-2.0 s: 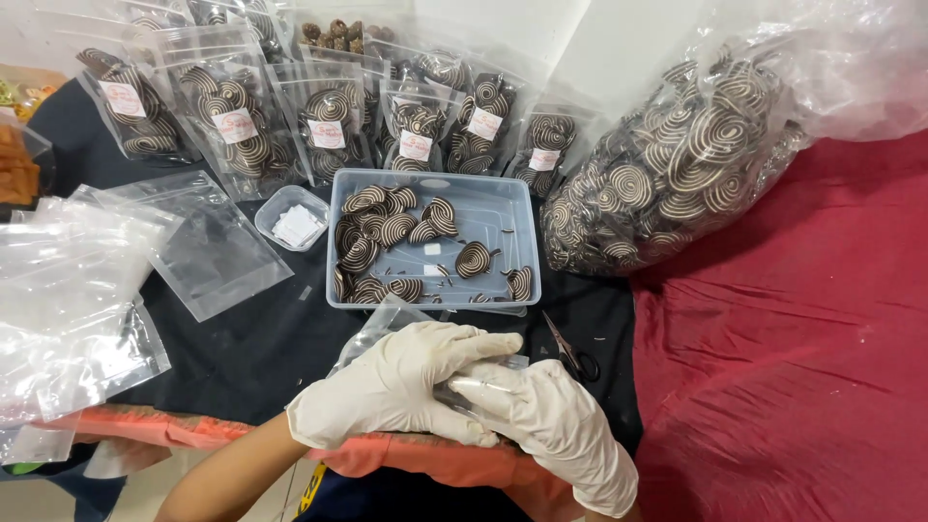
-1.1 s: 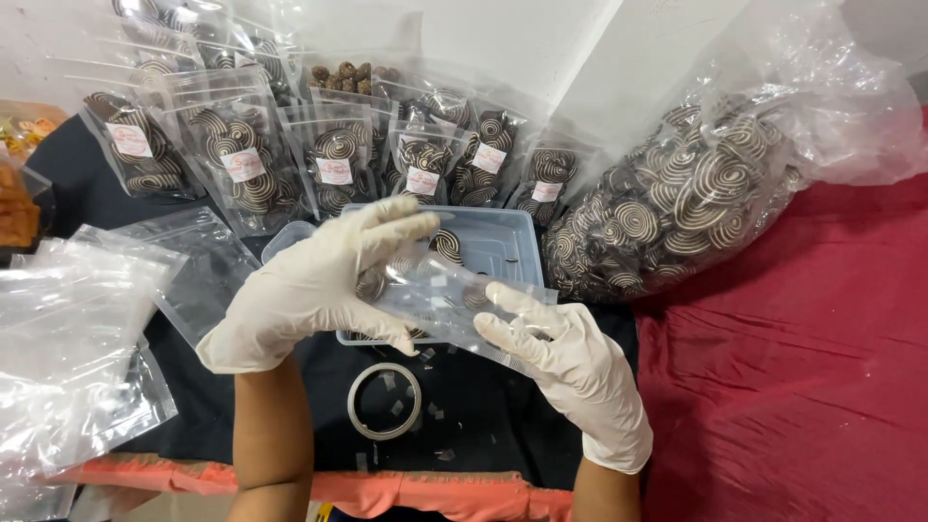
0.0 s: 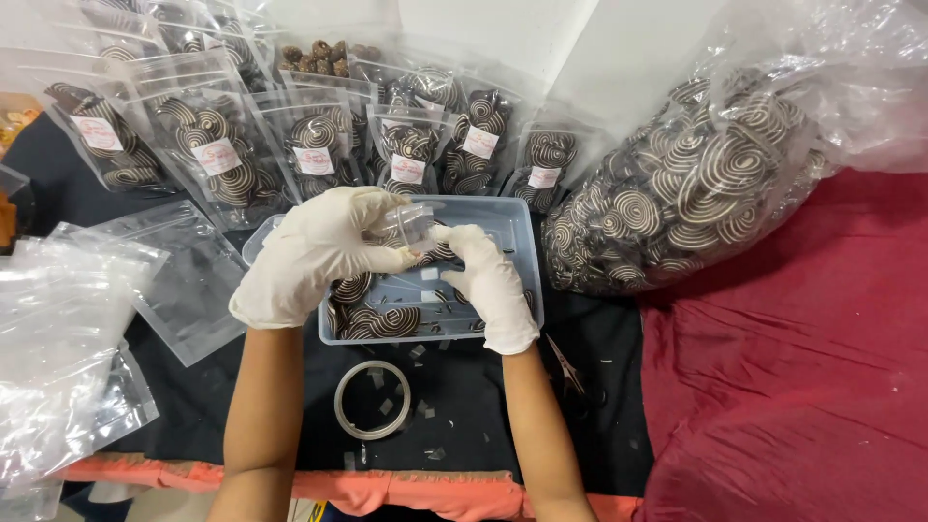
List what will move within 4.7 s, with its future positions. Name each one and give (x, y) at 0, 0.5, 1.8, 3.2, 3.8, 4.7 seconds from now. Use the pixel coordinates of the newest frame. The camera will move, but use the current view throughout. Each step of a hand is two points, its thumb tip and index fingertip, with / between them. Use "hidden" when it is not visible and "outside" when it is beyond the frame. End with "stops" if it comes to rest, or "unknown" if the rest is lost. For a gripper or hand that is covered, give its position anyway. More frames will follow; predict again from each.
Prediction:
clear plastic zip pouch: (400, 229) (403, 230) (403, 226) (321, 184) (358, 194) (428, 233)
brown and white spiral cookie: (438, 252) (479, 231) hidden hidden hidden hidden
left hand: (417, 260)/(411, 214) (428, 267)/(413, 208) (435, 274)/(429, 174) (366, 229)/(323, 121) (398, 242)/(358, 134) (461, 281)/(458, 176)
right hand: (420, 266)/(430, 232) (501, 242)/(494, 227) (489, 230)/(496, 204) (398, 286)/(358, 255) (406, 256)/(401, 236) (566, 228)/(566, 203)

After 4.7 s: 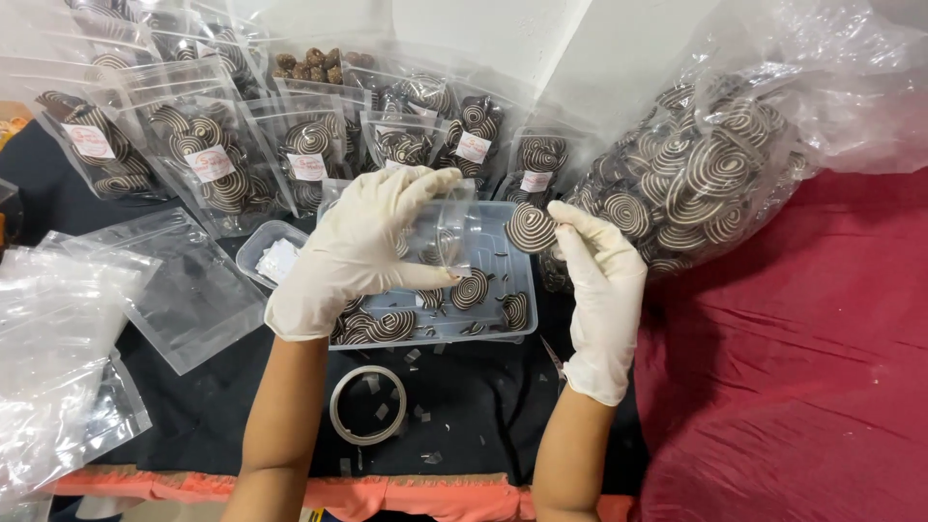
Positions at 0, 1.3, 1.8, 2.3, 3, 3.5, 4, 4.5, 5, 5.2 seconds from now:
clear plastic zip pouch: (428, 235) (406, 220) (456, 249) (476, 257) (470, 238) (372, 196) (389, 203) (434, 219) (452, 240) (415, 204)
brown and white spiral cookie: hidden (465, 250) (497, 244) hidden hidden hidden hidden hidden hidden hidden
left hand: (460, 282)/(457, 180) (441, 281)/(433, 156) (476, 295)/(490, 191) (503, 310)/(513, 200) (501, 284)/(492, 175) (412, 234)/(375, 123) (433, 252)/(396, 126) (470, 261)/(464, 156) (473, 282)/(479, 172) (454, 257)/(441, 136)
right hand: (562, 229)/(562, 205) (453, 255)/(448, 228) (512, 265)/(516, 237) (506, 257)/(501, 251) (479, 273)/(471, 244) (385, 283)/(398, 263) (395, 274)/(407, 238) (510, 216)/(519, 185) (496, 224)/(476, 203) (533, 195)/(501, 175)

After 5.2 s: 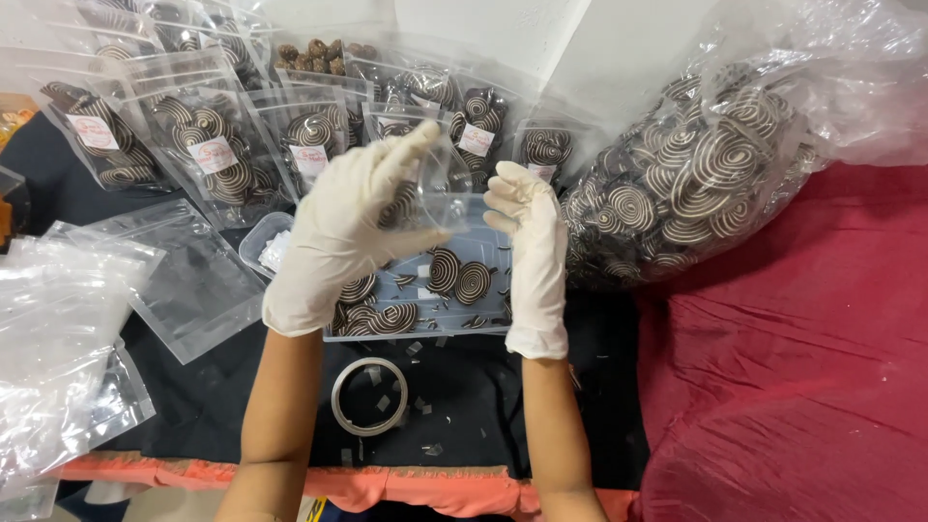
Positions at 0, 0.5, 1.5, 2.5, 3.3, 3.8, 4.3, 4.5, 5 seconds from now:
clear plastic zip pouch: (415, 196) (335, 190) (402, 199) (388, 203) (390, 204) (396, 205) (407, 204) (440, 206) (485, 233)
left hand: (454, 250)/(441, 127) (360, 275)/(352, 99) (440, 261)/(398, 121) (442, 262)/(395, 117) (435, 268)/(399, 122) (446, 268)/(413, 124) (448, 258)/(421, 127) (471, 250)/(455, 136) (509, 293)/(514, 162)
right hand: (534, 187)/(502, 167) (401, 296)/(389, 270) (439, 276)/(452, 281) (402, 316)/(389, 313) (440, 266)/(434, 259) (356, 311)/(376, 298) (441, 261)/(432, 235) (539, 218)/(553, 184) (520, 233)/(533, 214)

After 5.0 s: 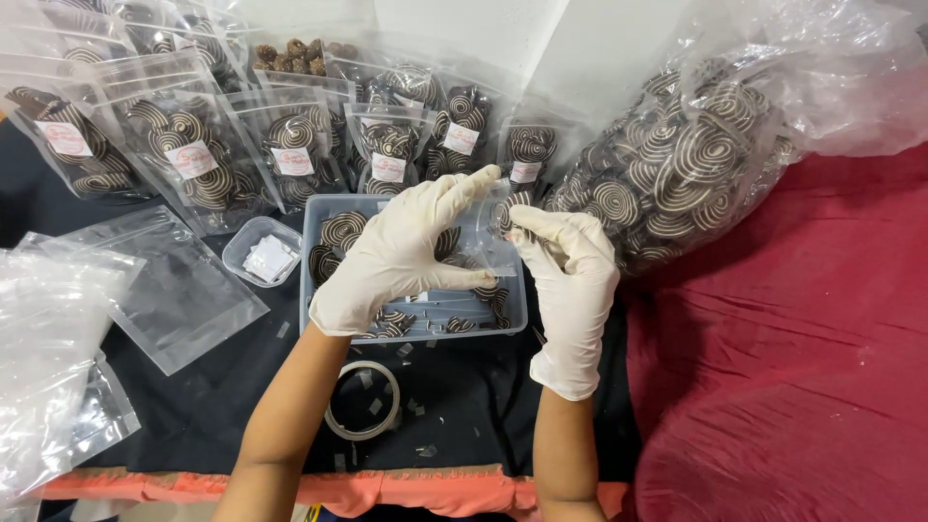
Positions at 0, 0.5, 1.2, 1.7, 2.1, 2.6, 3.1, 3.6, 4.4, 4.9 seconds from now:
clear plastic zip pouch: (473, 232) (474, 243) (475, 248) (400, 199) (404, 203) (401, 192) (412, 193) (412, 193) (422, 199) (456, 244)
brown and white spiral cookie: (512, 216) (482, 243) hidden hidden hidden hidden hidden hidden hidden hidden
bunch of broken cookie bits: hidden hidden hidden (331, 322) (331, 322) (331, 322) (331, 334) (358, 334) (420, 269) (503, 233)
left hand: (498, 291)/(500, 159) (498, 306)/(505, 183) (491, 285)/(511, 185) (439, 249)/(404, 125) (448, 252)/(408, 131) (438, 228)/(412, 127) (450, 232)/(427, 132) (449, 233)/(426, 132) (446, 258)/(435, 147) (467, 301)/(487, 205)
right hand: (508, 230)/(520, 212) (527, 232)/(541, 209) (512, 220)/(505, 211) (429, 289)/(423, 270) (387, 325)/(369, 299) (358, 319)/(321, 320) (355, 339)/(322, 348) (380, 342)/(364, 336) (423, 292)/(407, 270) (491, 239)/(489, 221)

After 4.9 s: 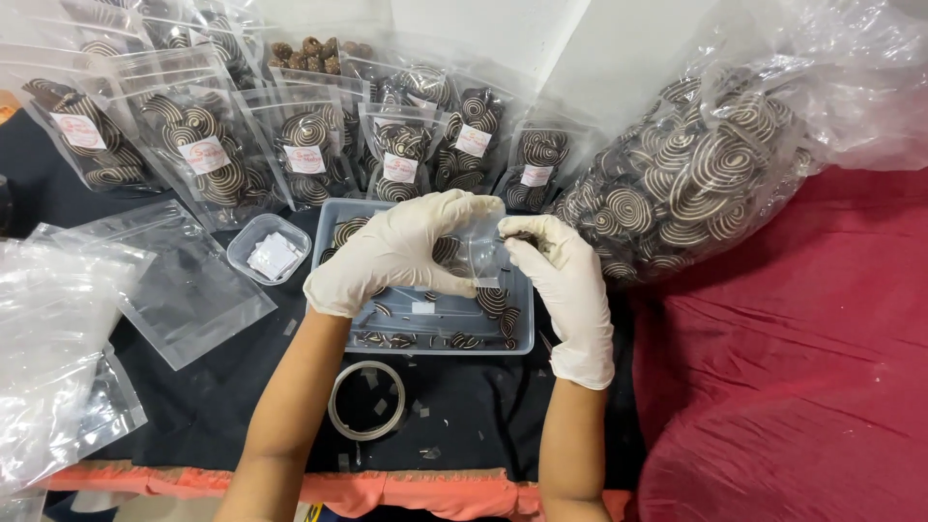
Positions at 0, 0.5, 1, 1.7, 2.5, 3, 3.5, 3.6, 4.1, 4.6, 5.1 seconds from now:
clear plastic zip pouch: (467, 246) (432, 224) (398, 198) (405, 199) (409, 211) (419, 214) (419, 211) (416, 211) (420, 209) stops
bunch of broken cookie bits: hidden hidden hidden hidden hidden hidden (426, 344) (434, 341) (414, 325) (432, 325) (456, 320)
left hand: (477, 304)/(500, 208) (457, 290)/(463, 173) (443, 264)/(428, 138) (454, 270)/(428, 134) (454, 276)/(428, 142) (457, 284)/(442, 150) (456, 272)/(441, 151) (460, 274)/(442, 150) (448, 275)/(437, 147) (457, 279)/(450, 153) (456, 277)/(449, 154)
right hand: (502, 242)/(501, 224) (526, 224)/(535, 195) (449, 280)/(442, 274) (370, 327)/(363, 288) (327, 333)/(331, 329) (335, 352)/(318, 356) (427, 329)/(401, 350) (439, 320)/(412, 334) (453, 343)/(395, 312) (421, 340)/(402, 323) (453, 340)/(442, 325)

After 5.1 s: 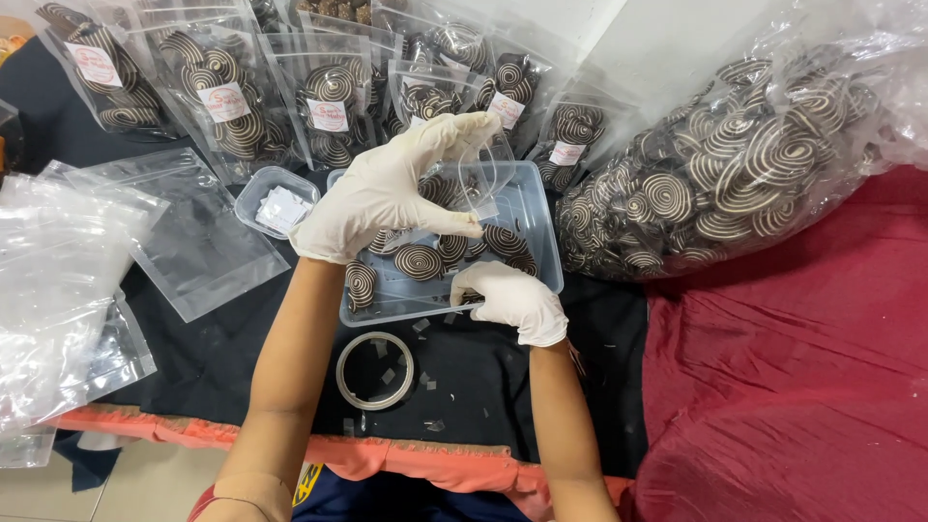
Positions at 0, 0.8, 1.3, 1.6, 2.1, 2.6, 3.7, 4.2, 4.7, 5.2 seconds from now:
clear plastic zip pouch: (458, 177) (451, 175) (446, 173) (444, 175) (457, 181) (466, 187) (463, 190) (469, 195) (496, 227) (497, 225)
bunch of broken cookie bits: (470, 296) (467, 293) (465, 291) (469, 292) (452, 296) (450, 296) (462, 294) (497, 234) (557, 208) (528, 208)
left hand: (485, 249)/(489, 117) (474, 249)/(478, 112) (472, 254)/(473, 115) (471, 250)/(475, 113) (481, 248)/(485, 119) (486, 259)/(497, 133) (482, 258)/(496, 135) (488, 262)/(499, 143) (507, 295)/(530, 189) (509, 292)/(531, 188)
right hand: (465, 316)/(455, 300) (447, 318)/(449, 297) (465, 321)/(453, 283) (490, 321)/(468, 271) (467, 322)/(431, 292) (458, 318)/(429, 289) (452, 305)/(436, 295) (479, 246)/(479, 225) (534, 202)/(546, 180) (536, 205)/(539, 183)

